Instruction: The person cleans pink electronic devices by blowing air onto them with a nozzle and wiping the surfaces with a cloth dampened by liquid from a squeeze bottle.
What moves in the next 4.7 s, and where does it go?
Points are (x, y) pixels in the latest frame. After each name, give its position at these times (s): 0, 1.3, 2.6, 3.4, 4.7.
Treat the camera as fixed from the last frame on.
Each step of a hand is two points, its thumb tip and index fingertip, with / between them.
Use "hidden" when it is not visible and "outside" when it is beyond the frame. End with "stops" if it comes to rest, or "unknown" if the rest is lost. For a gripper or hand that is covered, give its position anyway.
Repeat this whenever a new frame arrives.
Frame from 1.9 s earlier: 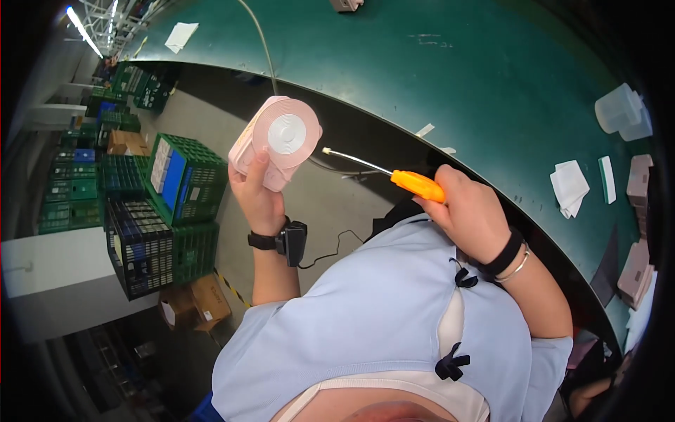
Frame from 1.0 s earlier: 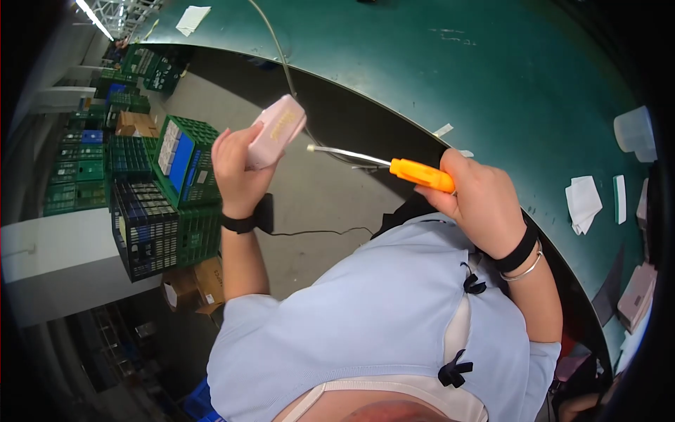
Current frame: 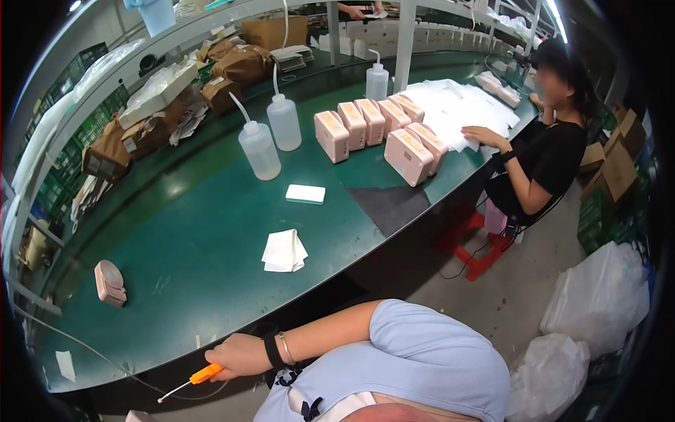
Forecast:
pink device with round disc: (139, 417) (158, 364) (179, 290) (193, 288) (399, 168)
orange air blow gun: (207, 372) (245, 304) (341, 279) (326, 287) (326, 287)
left hand: outside (153, 366)/(162, 347) (178, 304)/(208, 284) (186, 303)/(194, 282) (197, 294)/(197, 287)
right hand: (222, 386)/(226, 366) (247, 336)/(247, 329) (320, 294)/(318, 291) (329, 350)/(308, 338) (406, 180)/(412, 168)

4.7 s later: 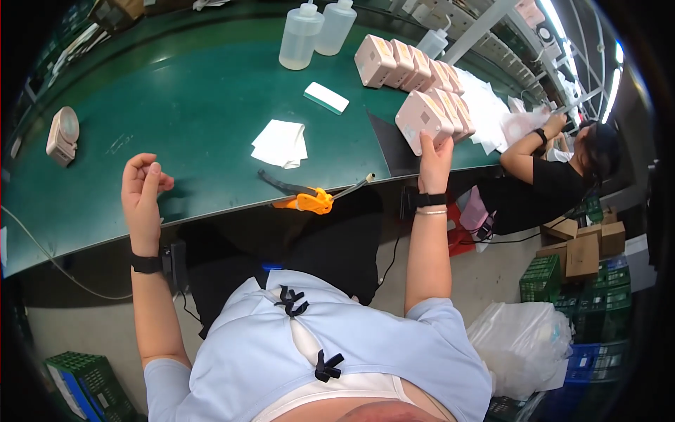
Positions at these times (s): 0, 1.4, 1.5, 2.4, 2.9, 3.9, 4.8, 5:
pink device with round disc: (63, 136) (67, 156) (69, 188) (106, 312) (125, 330) (194, 155) (197, 170) (200, 165)
orange air blow gun: (312, 202) (325, 209) (340, 200) (184, 282) (207, 286) (391, 189) stops
white wiping cloth: (281, 143) (281, 143) (281, 143) (281, 143) (281, 143) (281, 143) (210, 128) (216, 154)
left hand: (155, 165)/(157, 158) (57, 159)/(63, 160) (57, 194)/(64, 190) (113, 327)/(100, 315) (117, 341)/(117, 324) (179, 161)/(172, 134) (183, 155)/(179, 127) (180, 153)/(179, 127)
right hand: (426, 134)/(433, 128) (316, 215)/(316, 199) (333, 206)/(334, 186) (201, 286)/(212, 269) (220, 287)/(229, 270) (362, 203)/(355, 209) (222, 153)/(215, 141) (217, 179)/(199, 174)

